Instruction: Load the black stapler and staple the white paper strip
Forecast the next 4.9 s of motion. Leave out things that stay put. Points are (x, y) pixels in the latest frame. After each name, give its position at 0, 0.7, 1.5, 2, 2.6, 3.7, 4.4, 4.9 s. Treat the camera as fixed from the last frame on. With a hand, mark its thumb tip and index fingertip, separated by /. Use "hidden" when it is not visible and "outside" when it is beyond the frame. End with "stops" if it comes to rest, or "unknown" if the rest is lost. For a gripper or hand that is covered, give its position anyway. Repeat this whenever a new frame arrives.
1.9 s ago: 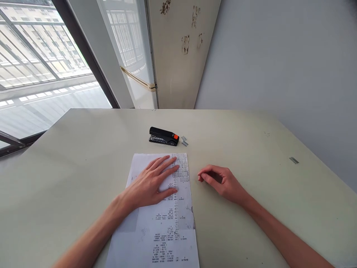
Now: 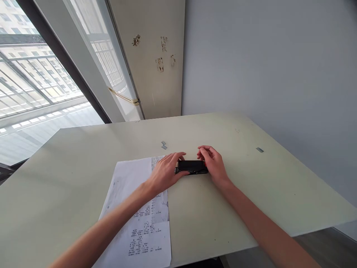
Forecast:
silver staple strip: (163, 143) (163, 143) (163, 143) (163, 143) (157, 147) (165, 160) (173, 169) (174, 179)
left hand: (189, 171)/(187, 157) (181, 173)/(178, 171) (172, 174)/(170, 173) (158, 146)/(162, 142) (155, 143)/(157, 149) (165, 161)/(168, 160) (172, 171)/(174, 170) (174, 183)/(173, 180)
right hand: (201, 148)/(198, 151) (198, 150)/(197, 153) (189, 173)/(190, 167) (192, 170)/(193, 164) (192, 169)/(193, 164) (192, 169)/(194, 165) (192, 169)/(193, 165) (192, 175)/(192, 169)

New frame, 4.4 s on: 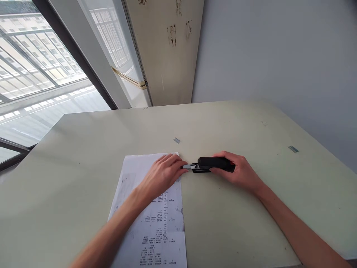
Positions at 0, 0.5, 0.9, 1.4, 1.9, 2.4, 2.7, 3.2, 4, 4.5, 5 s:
black stapler with orange button: (214, 165) (213, 170) (209, 175) (208, 175) (209, 175) (209, 175) (210, 175) (210, 174) (207, 176) stops
white printed paper: (147, 211) (147, 211) (147, 211) (149, 214) (149, 212) (153, 215) (162, 213) (164, 218) (175, 220) stops
silver staple strip: (187, 167) (189, 177) hidden hidden hidden hidden hidden hidden hidden hidden hidden
left hand: (187, 170)/(188, 167) (190, 183)/(188, 179) (196, 181)/(184, 178) (183, 167)/(176, 161) (166, 151)/(161, 154) (175, 154)/(171, 159) (180, 151)/(175, 158) (176, 199)/(182, 185) (190, 218)/(199, 197) stops
right hand: (211, 168)/(211, 162) (212, 176)/(210, 168) (208, 181)/(205, 174) (206, 180)/(204, 172) (207, 181)/(205, 172) (207, 181)/(205, 172) (208, 181)/(205, 172) (213, 165)/(206, 167) (193, 158)/(192, 156) (193, 156)/(192, 153) (192, 157)/(193, 153)

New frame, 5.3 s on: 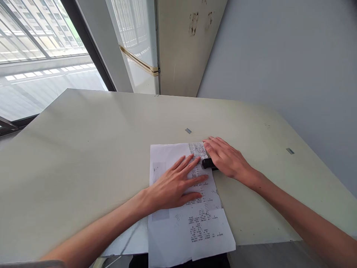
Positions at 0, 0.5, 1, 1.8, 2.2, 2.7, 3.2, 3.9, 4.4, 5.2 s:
black stapler with orange button: (215, 163) (213, 164) (211, 164) (220, 162) (220, 135) (178, 133) (179, 149) (179, 153) (187, 159) (187, 156)
white printed paper: (186, 199) (186, 199) (186, 199) (171, 205) (194, 196) (246, 181) (258, 160) (260, 157) stops
left hand: (202, 197)/(208, 179) (201, 196)/(208, 177) (200, 195)/(208, 176) (222, 167)/(220, 159) (223, 137)/(213, 132) (180, 136)/(171, 130) (180, 152)/(176, 147) (179, 157)/(175, 151) (183, 168)/(188, 155) (149, 129)/(159, 133)
right hand: (206, 145)/(203, 143) (204, 149)/(198, 140) (202, 148)/(197, 137) (189, 234)/(182, 208) (224, 227)/(214, 208) (260, 196)/(258, 176) (249, 166)/(249, 154) (203, 149)/(195, 147) (204, 148)/(196, 150) (204, 151)/(194, 154)

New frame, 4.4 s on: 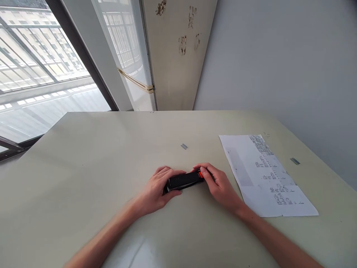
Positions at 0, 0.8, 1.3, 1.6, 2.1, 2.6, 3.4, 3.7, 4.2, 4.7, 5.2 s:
black stapler with orange button: (184, 181) (184, 177) (184, 178) (188, 177) (185, 183) (192, 171) (190, 171) (189, 176) (191, 173) (182, 160) (171, 139)
silver staple strip: hidden hidden (157, 181) (157, 178) (157, 173) hidden hidden hidden hidden (150, 174) (157, 176)
left hand: (180, 191)/(185, 176) (142, 153)/(154, 154) (145, 153)/(156, 160) (145, 149)/(155, 158) (151, 158)/(156, 157) (163, 169)/(164, 154) (160, 160)/(162, 157) (168, 169)/(167, 172) (171, 181)/(178, 174) (151, 159)/(157, 161) (146, 157)/(164, 156)
right hand: (201, 169)/(193, 170) (201, 172)/(192, 174) (192, 184)/(189, 175) (193, 178)/(193, 180) (194, 179)/(186, 181) (198, 174)/(199, 166) (197, 177)/(198, 166) (196, 183)/(196, 171) (196, 179)/(198, 169) (187, 164)/(189, 157) (160, 177)/(161, 170)

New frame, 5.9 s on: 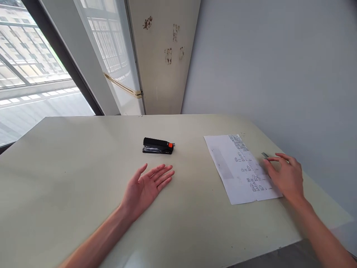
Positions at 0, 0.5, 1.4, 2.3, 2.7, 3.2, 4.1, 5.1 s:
black stapler with orange button: (158, 146) (158, 146) (158, 146) (158, 146) (158, 146) (158, 146) (158, 146) (215, 164)
white printed paper: (241, 167) (241, 167) (241, 167) (241, 167) (238, 166) (220, 190) (158, 198) (158, 198)
silver staple strip: (229, 166) (271, 162) hidden hidden (274, 161) stops
left hand: (150, 165)/(163, 165) (142, 158)/(152, 153) (160, 162)/(157, 166) (157, 160)/(154, 163) (157, 161)/(155, 164) (164, 163)/(165, 168) (156, 162)/(159, 147) (216, 165)/(215, 161)
right hand: (264, 160)/(266, 162) (274, 165)/(275, 163) (273, 167)/(270, 165) (256, 166)/(256, 158) (249, 170)/(247, 158) (227, 193)/(228, 170) (209, 152)/(205, 149) (221, 142)/(214, 146)

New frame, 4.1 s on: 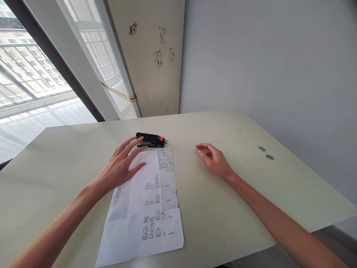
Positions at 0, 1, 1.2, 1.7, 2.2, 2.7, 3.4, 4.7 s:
black stapler with orange button: (151, 140) (205, 162) (205, 162) (201, 163) (200, 163) (203, 161) (202, 161) (202, 165)
silver staple strip: (166, 141) (166, 141) (166, 141) (166, 141) (166, 141) (166, 141) (173, 151) (181, 176)
left hand: (146, 164)/(149, 149) (205, 163)/(205, 160) (206, 164)/(205, 157) (180, 167)/(179, 151) (187, 167)/(184, 165) (167, 141)/(168, 136) (174, 152)/(174, 150) (177, 180)/(178, 178)
right hand: (200, 151)/(197, 148) (210, 140)/(205, 144) (207, 143)/(203, 145) (207, 144)/(203, 146) (197, 169)/(196, 162) (199, 166)/(199, 160) (199, 165)/(199, 159) (200, 170)/(199, 163)

